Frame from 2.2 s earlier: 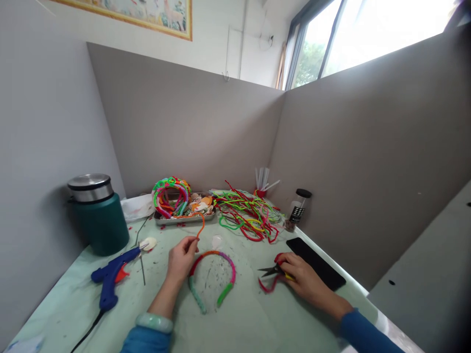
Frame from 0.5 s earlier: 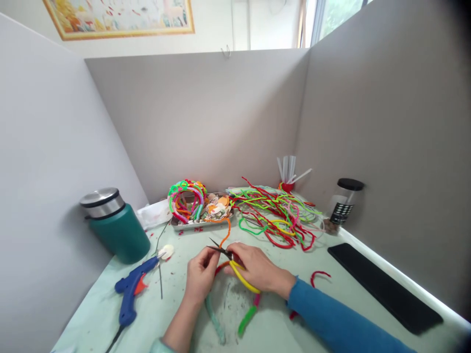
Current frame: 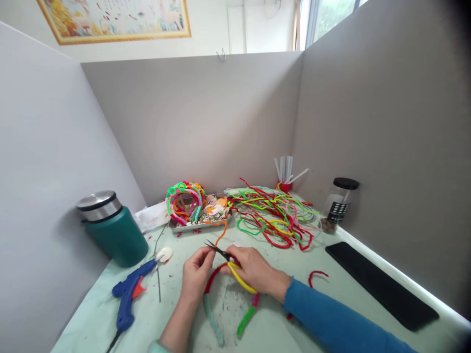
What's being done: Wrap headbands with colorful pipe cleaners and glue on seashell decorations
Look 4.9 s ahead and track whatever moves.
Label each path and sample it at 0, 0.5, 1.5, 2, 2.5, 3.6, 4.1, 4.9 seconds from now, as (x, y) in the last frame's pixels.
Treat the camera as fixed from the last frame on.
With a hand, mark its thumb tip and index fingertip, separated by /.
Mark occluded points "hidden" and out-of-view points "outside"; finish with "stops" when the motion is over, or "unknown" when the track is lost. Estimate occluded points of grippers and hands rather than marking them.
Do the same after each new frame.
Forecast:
yellow-handled scissors: (232, 264) (233, 267) (235, 257) (231, 263) (230, 263) (247, 242) (248, 237) (248, 237)
red pipe cleaner: (310, 278) (310, 278) (310, 278) (310, 278) (310, 278) (310, 278) (301, 305) hidden
left hand: (216, 252)/(217, 254) (216, 255)/(219, 254) (213, 249)/(214, 249) (219, 251)/(220, 252) (216, 252)/(219, 254) (212, 249)/(213, 250) (211, 251)/(212, 250) (207, 246)/(210, 248)
right hand: (224, 269)/(227, 261) (223, 276)/(227, 259) (227, 265)/(230, 249) (224, 268)/(228, 257) (223, 267)/(230, 261) (253, 245)/(250, 238) (312, 309)/(307, 302) (223, 256)/(225, 255)

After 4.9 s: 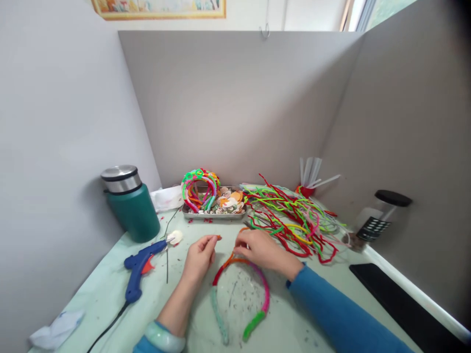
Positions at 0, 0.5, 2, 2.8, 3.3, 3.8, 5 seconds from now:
short orange pipe cleaner piece: (219, 237) (221, 238) (234, 255) (232, 247) (232, 249) (231, 243) (230, 244)
left hand: (220, 237)/(222, 241) (220, 239)/(220, 243) (232, 254)/(235, 259) (228, 248)/(229, 251) (228, 252)/(228, 252) (230, 248)/(227, 250) (229, 245)/(228, 252)
right hand: (235, 252)/(237, 251) (241, 263)/(238, 260) (238, 255)/(238, 254) (241, 250)/(240, 251) (238, 249)/(238, 249) (240, 245)/(237, 243) (236, 242)/(230, 243)

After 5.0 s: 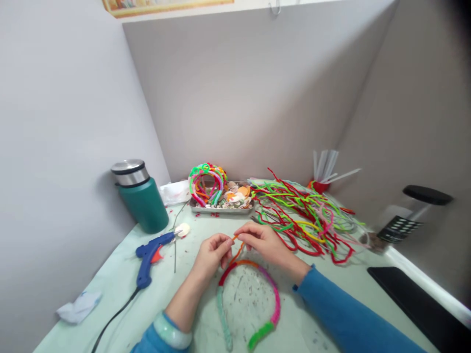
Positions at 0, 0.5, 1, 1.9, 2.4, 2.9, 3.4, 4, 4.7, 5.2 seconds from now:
right hand: (241, 236)/(235, 237) (239, 237)/(237, 242) (243, 237)/(238, 240) (241, 239)/(238, 242) (240, 244)/(238, 247) (242, 241)/(240, 245) (242, 238)/(239, 242) (242, 246)/(242, 248) (238, 240)/(238, 242) (241, 246)/(241, 245)

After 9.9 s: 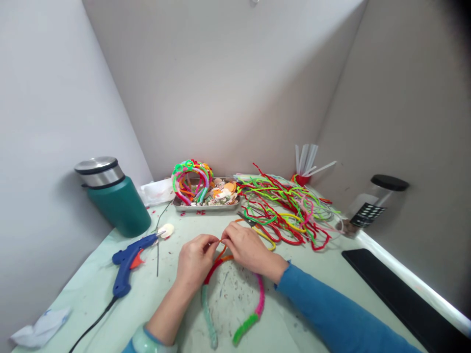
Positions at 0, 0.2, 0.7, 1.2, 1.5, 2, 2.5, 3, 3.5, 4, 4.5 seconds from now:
short orange pipe cleaner piece: (220, 241) (220, 239) (218, 234) (216, 232) (216, 234) (217, 234) (217, 235) (217, 235) (219, 240) (216, 235) (219, 242)
left hand: (218, 243)/(222, 244) (220, 241)/(220, 243) (221, 239)/(217, 236) (220, 237)/(217, 234) (218, 236)/(216, 237) (218, 240)/(219, 235) (217, 236)/(218, 238) (216, 236)/(217, 241) (220, 241)/(219, 248) (215, 235)/(217, 239) (220, 242)/(220, 248)
right hand: (225, 241)/(225, 241) (224, 237)/(223, 240) (220, 233)/(221, 235) (220, 236)/(220, 237) (220, 237)/(217, 235) (219, 235)/(220, 233) (219, 236)/(220, 235) (219, 237)/(220, 237) (220, 243)/(223, 245) (219, 237)/(220, 236) (224, 244)/(222, 248)

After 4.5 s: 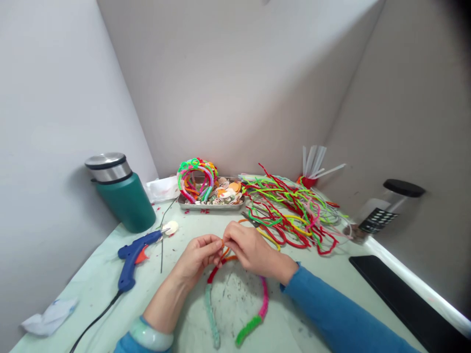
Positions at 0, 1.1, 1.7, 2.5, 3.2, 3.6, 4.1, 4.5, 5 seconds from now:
left hand: (224, 242)/(224, 247) (222, 236)/(223, 236) (225, 240)/(225, 248) (221, 236)/(221, 241) (221, 236)/(221, 241) (222, 238)/(221, 242) (221, 235)/(223, 238) (223, 235)/(225, 237) (224, 236)/(225, 244)
right hand: (229, 244)/(226, 248) (226, 236)/(225, 238) (226, 243)/(227, 245) (226, 239)/(224, 240) (228, 240)/(223, 240) (229, 243)/(222, 242) (229, 237)/(224, 232) (230, 235)/(224, 234) (227, 239)/(220, 242)

